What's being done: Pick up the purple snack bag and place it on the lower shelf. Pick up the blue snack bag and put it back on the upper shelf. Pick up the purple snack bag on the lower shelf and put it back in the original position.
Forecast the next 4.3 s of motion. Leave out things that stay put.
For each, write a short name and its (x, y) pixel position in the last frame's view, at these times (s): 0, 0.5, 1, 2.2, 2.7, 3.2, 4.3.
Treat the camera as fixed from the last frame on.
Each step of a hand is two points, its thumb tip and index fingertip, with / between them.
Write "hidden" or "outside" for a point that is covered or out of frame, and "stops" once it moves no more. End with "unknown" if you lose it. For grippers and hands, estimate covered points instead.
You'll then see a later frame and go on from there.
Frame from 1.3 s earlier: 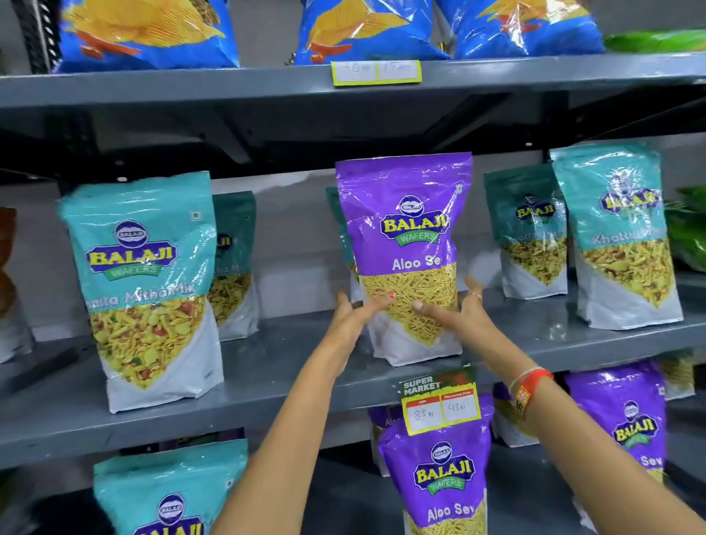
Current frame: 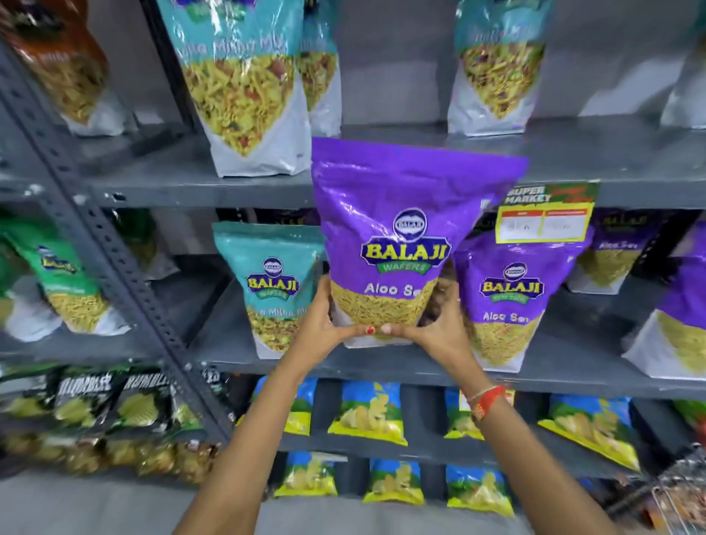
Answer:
purple Balaji Aloo Sev snack bag: (397, 245) (377, 304) (378, 280) (378, 280) (378, 280) (378, 280) (372, 292)
teal Balaji Khatta Mitha snack bag: (274, 289) (274, 289) (274, 289) (307, 238) (490, 65) (562, 23) hidden
left hand: (382, 332)/(351, 274) (365, 362)/(346, 317) (285, 337)/(267, 328) (272, 333)/(260, 302) (474, 165)/(444, 143) (551, 111)/(503, 99) (348, 342)/(337, 325)
right hand: (381, 329)/(421, 286) (366, 364)/(398, 331) (308, 357)/(330, 329) (299, 338)/(331, 281) (494, 175)/(531, 117) (564, 113)/(626, 61) (364, 354)/(392, 322)

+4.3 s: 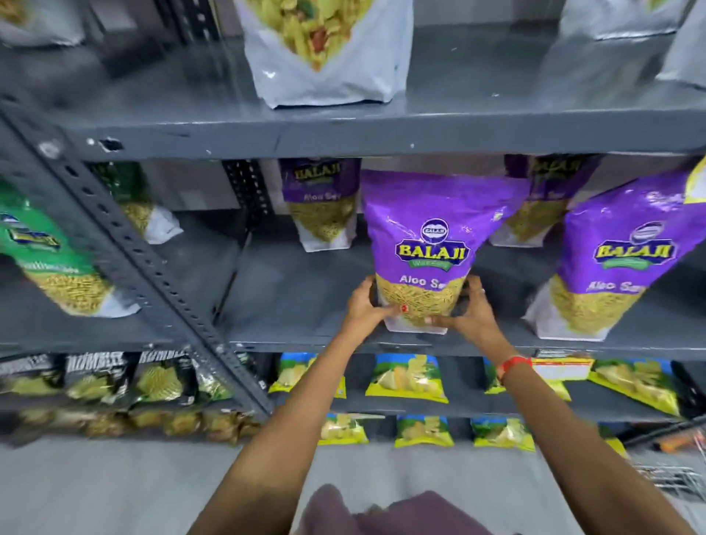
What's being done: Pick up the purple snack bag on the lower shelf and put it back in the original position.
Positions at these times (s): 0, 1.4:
purple Balaji Aloo Sev snack bag: (430, 252) (263, 280)
left hand: (405, 311)/(383, 288) (239, 320)/(213, 305)
right hand: (425, 325)/(452, 286) (347, 315)/(360, 283)

